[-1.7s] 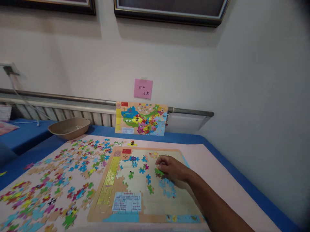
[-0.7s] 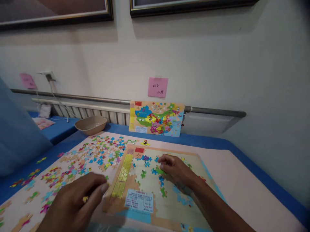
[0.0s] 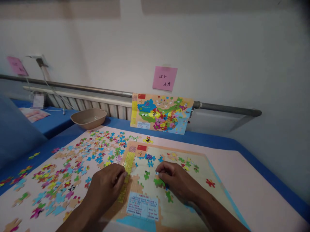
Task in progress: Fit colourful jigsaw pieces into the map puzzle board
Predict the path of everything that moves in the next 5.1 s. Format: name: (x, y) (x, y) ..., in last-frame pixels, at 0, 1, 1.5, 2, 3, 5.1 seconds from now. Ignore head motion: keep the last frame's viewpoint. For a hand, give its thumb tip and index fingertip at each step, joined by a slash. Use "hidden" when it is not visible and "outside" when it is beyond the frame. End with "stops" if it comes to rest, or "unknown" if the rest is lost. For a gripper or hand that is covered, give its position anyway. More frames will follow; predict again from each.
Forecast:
green jigsaw piece: (159, 182) (154, 186) (143, 196) (140, 192) (139, 189) (147, 176)
left hand: (123, 172)/(124, 177) (130, 179)/(130, 185) (139, 191)/(137, 186) (138, 186)/(135, 183) unknown
right hand: (161, 176)/(158, 175) (156, 177)/(151, 176) (144, 187)/(142, 188) (144, 189)/(144, 190) (144, 185)/(143, 188) (150, 168)/(150, 169)

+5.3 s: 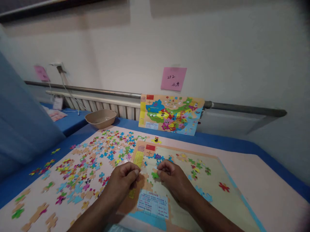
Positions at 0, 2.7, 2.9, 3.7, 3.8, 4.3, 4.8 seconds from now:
green jigsaw piece: (155, 175) (150, 196) (151, 192) (158, 179) (160, 179) (161, 181) (157, 181)
green jigsaw piece: hidden hidden (146, 185) (155, 173) (156, 173) (157, 175) (155, 175)
right hand: (158, 171)/(158, 172) (150, 188)/(150, 186) (153, 180)/(153, 180) (160, 170)/(161, 171) (161, 170)/(162, 172) (162, 171)/(163, 173) (160, 174)/(161, 174)

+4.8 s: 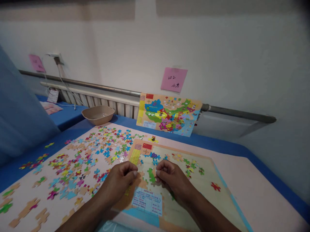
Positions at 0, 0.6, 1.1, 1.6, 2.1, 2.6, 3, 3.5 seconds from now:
green jigsaw piece: (153, 179) (152, 178) (152, 172) (143, 183) (144, 184) (147, 176) stops
green jigsaw piece: (151, 173) (150, 171) (151, 164) (142, 176) (142, 176) (146, 170) stops
right hand: (156, 172)/(157, 172) (155, 170)/(156, 172) (156, 165)/(156, 169) (149, 176)/(150, 181) (151, 175)/(151, 181) (154, 170)/(153, 174) stops

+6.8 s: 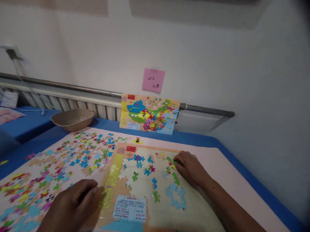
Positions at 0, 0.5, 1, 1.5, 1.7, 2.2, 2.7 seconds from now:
green jigsaw piece: hidden hidden (144, 177) (139, 178) (139, 176) (147, 167) (146, 169)
left hand: (97, 189)/(96, 190) (98, 188)/(97, 192) (125, 176)/(125, 181) (135, 177)/(133, 180) (135, 175)/(134, 178) (130, 173)/(133, 176) (130, 175)/(133, 176)
right hand: (176, 162)/(175, 163) (174, 159)/(173, 161) (144, 173)/(142, 171) (143, 173)/(140, 173) (142, 176)/(142, 172) (148, 167)/(148, 162) (148, 171)/(147, 165)

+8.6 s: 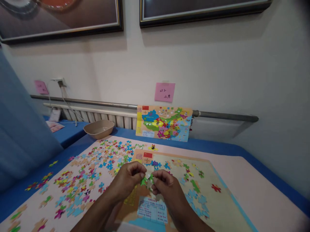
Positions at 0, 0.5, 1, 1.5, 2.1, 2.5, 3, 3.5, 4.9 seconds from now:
green jigsaw piece: (151, 180) (150, 181) (149, 184) (149, 184) (149, 185) (149, 189) (149, 192) (149, 191) (153, 178)
green jigsaw piece: (144, 181) (145, 179) (145, 178) (147, 179) (146, 181) (146, 183) (146, 185) (146, 183) (147, 171)
left hand: (145, 175)/(146, 174) (143, 173)/(145, 174) (143, 171)/(144, 173) (144, 175)/(146, 174) (146, 176)/(146, 174) (145, 177)/(147, 174) (144, 179)/(147, 175) (145, 177)/(146, 175) (150, 170)/(144, 168)
right hand: (153, 178)/(151, 176) (152, 179)/(152, 178) (150, 180)/(150, 181) (151, 182)/(151, 182) (150, 184)/(149, 182) (147, 186)/(150, 187) (147, 185)/(152, 190) (147, 184)/(152, 190) (152, 174)/(156, 178)

